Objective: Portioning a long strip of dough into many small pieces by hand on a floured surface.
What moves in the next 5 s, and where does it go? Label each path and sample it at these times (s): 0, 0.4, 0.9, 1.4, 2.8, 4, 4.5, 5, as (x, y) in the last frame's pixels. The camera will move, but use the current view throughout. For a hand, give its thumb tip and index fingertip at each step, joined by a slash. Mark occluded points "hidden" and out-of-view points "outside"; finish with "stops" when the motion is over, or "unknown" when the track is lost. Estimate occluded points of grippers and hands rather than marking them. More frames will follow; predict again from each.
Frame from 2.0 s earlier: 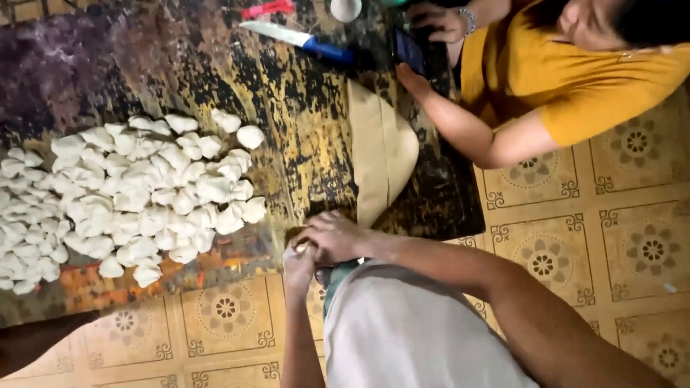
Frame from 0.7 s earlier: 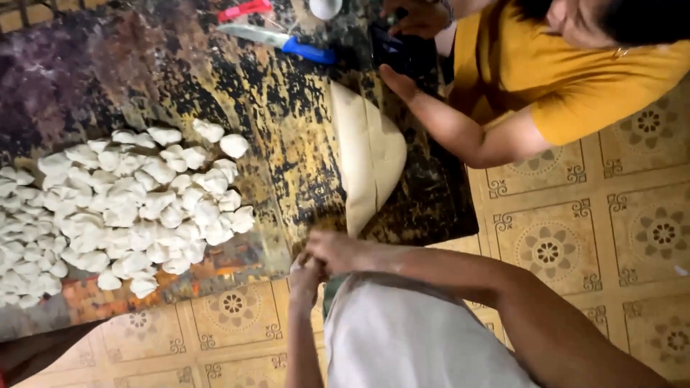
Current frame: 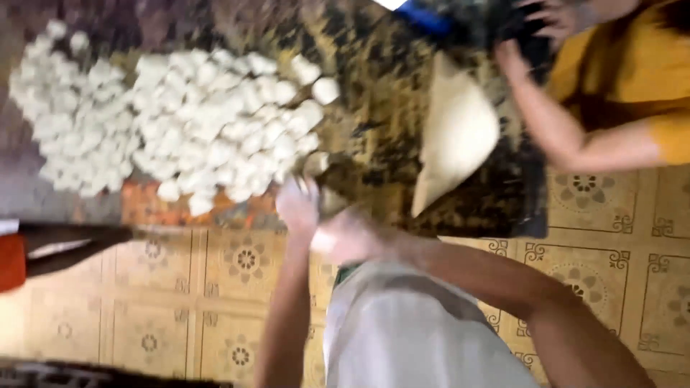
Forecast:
long dough strip: (440, 131) (440, 131) (440, 131) (437, 135) (432, 207) (442, 202) (446, 200) (460, 198)
short dough remnant: (325, 241) (357, 224) hidden hidden hidden hidden hidden hidden
left hand: (310, 183)/(297, 182) (352, 230)/(350, 226) (437, 189)/(432, 186) (474, 79)/(460, 54) (400, 230)/(384, 204) (364, 225)/(362, 216) (370, 204)/(371, 213) (375, 204)/(362, 181)
right hand: (331, 234)/(331, 223) (348, 224)/(356, 208) (483, 150)/(485, 133) (478, 109)/(487, 78) (494, 207)/(487, 183) (386, 244)/(377, 221) (382, 232)/(391, 233) (379, 214)/(374, 193)

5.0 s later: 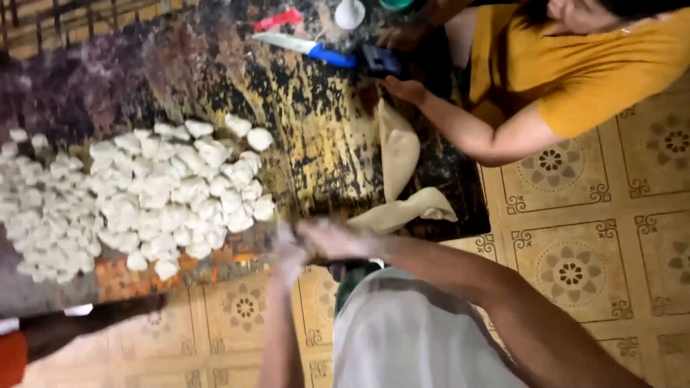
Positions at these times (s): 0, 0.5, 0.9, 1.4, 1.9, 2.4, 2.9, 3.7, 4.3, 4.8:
long dough strip: (397, 213) (397, 218) (395, 220) (403, 221) (391, 214) (393, 217) (389, 214) (394, 215) (376, 225) (345, 255)
small dough piece: hidden hidden hidden hidden hidden hidden hidden (313, 220) (289, 149) (289, 149)
left hand: (308, 241)/(293, 222) (315, 231)/(316, 239) (287, 215)/(258, 205) (323, 228)/(321, 239) (307, 218)/(264, 194) (318, 229)/(317, 240) (302, 208)/(268, 199) (318, 214)/(316, 225) (337, 227)/(335, 231) (311, 205)/(300, 200)
right hand: (315, 248)/(306, 230) (321, 255)/(332, 251) (314, 244)/(310, 231) (328, 255)/(339, 249) (309, 233)/(307, 218) (326, 252)/(330, 244) (318, 230)/(311, 209) (337, 257)/(338, 248) (333, 249)/(334, 221) (340, 260)/(339, 246)

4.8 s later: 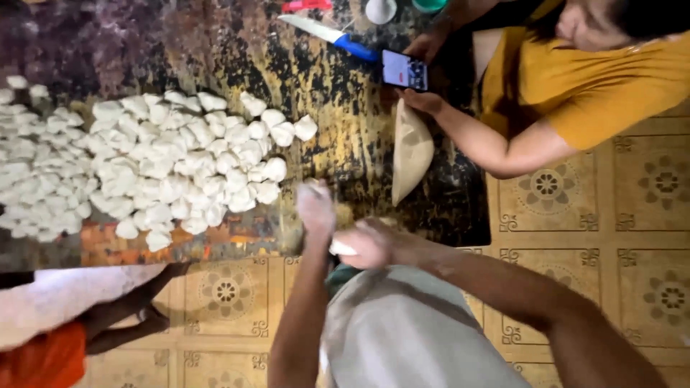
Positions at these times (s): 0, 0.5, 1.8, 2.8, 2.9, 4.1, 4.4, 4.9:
long dough strip: (350, 246) (352, 215) (346, 219) (341, 229) (343, 229) (358, 238) (336, 231) (267, 266)
left hand: (321, 190)/(311, 184) (327, 210)/(328, 209) (340, 207)/(339, 211) (340, 225)/(336, 222) (338, 223)/(337, 224) (361, 242)/(359, 242) (336, 221)/(335, 233) (269, 198)/(235, 181)
right hand: (344, 250)/(345, 236) (332, 241)/(330, 205) (342, 234)/(340, 202) (343, 254)/(338, 217) (343, 249)/(337, 212) (360, 263)/(351, 235) (339, 247)/(344, 242) (280, 238)/(289, 223)

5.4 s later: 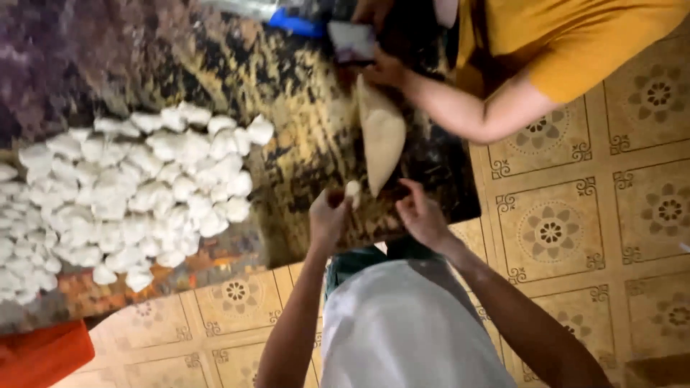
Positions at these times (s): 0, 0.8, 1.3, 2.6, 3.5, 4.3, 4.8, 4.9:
half-moon dough slab: (382, 135) (361, 150) (327, 223) (328, 215) (363, 223) (353, 224) (361, 215) (366, 213)
left hand: (351, 197)/(345, 192) (329, 240)/(309, 218) (331, 253)/(310, 227) (306, 233)/(282, 211) (303, 248)/(302, 249) (257, 234)/(213, 221) (294, 231)/(296, 239) (296, 227)/(297, 236)
right hand: (395, 202)/(397, 181) (348, 193)/(339, 157) (338, 249)/(324, 230) (358, 224)/(353, 195) (322, 285)/(300, 248) (287, 251)/(277, 227) (300, 255)/(308, 245) (305, 253)/(318, 249)

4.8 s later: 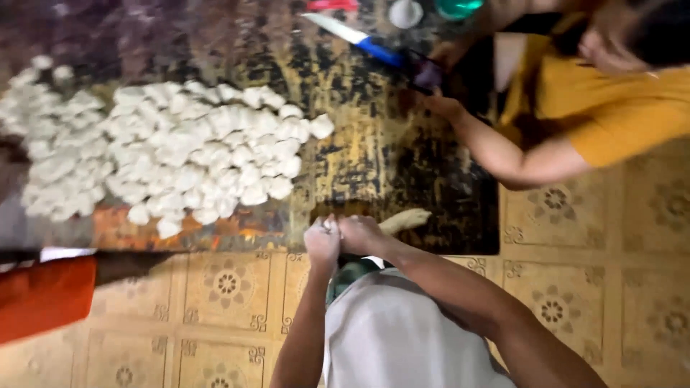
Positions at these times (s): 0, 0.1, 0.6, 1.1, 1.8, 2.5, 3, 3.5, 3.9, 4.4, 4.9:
half-moon dough slab: (395, 223) (398, 223) (385, 215) (391, 223) (349, 207) (370, 226) (331, 223) (344, 223) (339, 243) (356, 234) (350, 225)
left hand: (331, 219)/(330, 228) (332, 217)/(330, 226) (321, 216)/(303, 188) (338, 215)/(335, 226) (333, 217)/(331, 210) (339, 210)/(338, 226) (310, 199)/(275, 176) (346, 219)/(340, 219) (317, 190)/(308, 197) (362, 243)/(361, 229) (349, 220)/(352, 226)
right hand: (334, 239)/(341, 234) (338, 239)/(349, 240) (327, 225)/(320, 198) (338, 240)/(348, 237) (335, 229)/(339, 204) (339, 238)/(345, 231) (326, 244)/(319, 217) (342, 241)/(346, 226) (333, 251)/(338, 243) (350, 257)/(348, 235) (355, 242)/(351, 213)

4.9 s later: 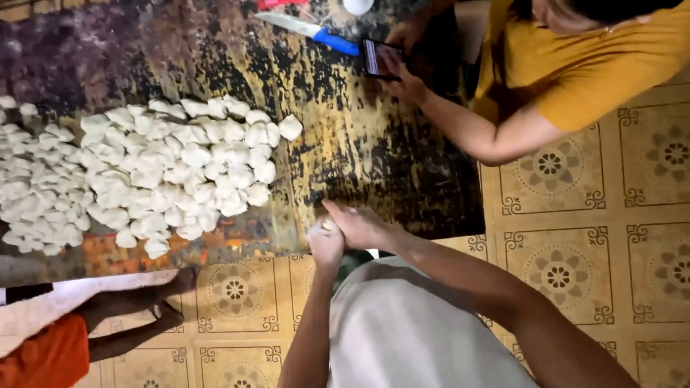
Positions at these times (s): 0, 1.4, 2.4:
left hand: (328, 221)/(333, 225) (289, 223)/(291, 231) (173, 251)/(193, 266)
right hand: (334, 242)/(327, 214) (270, 234)/(280, 231) (185, 279)/(177, 256)

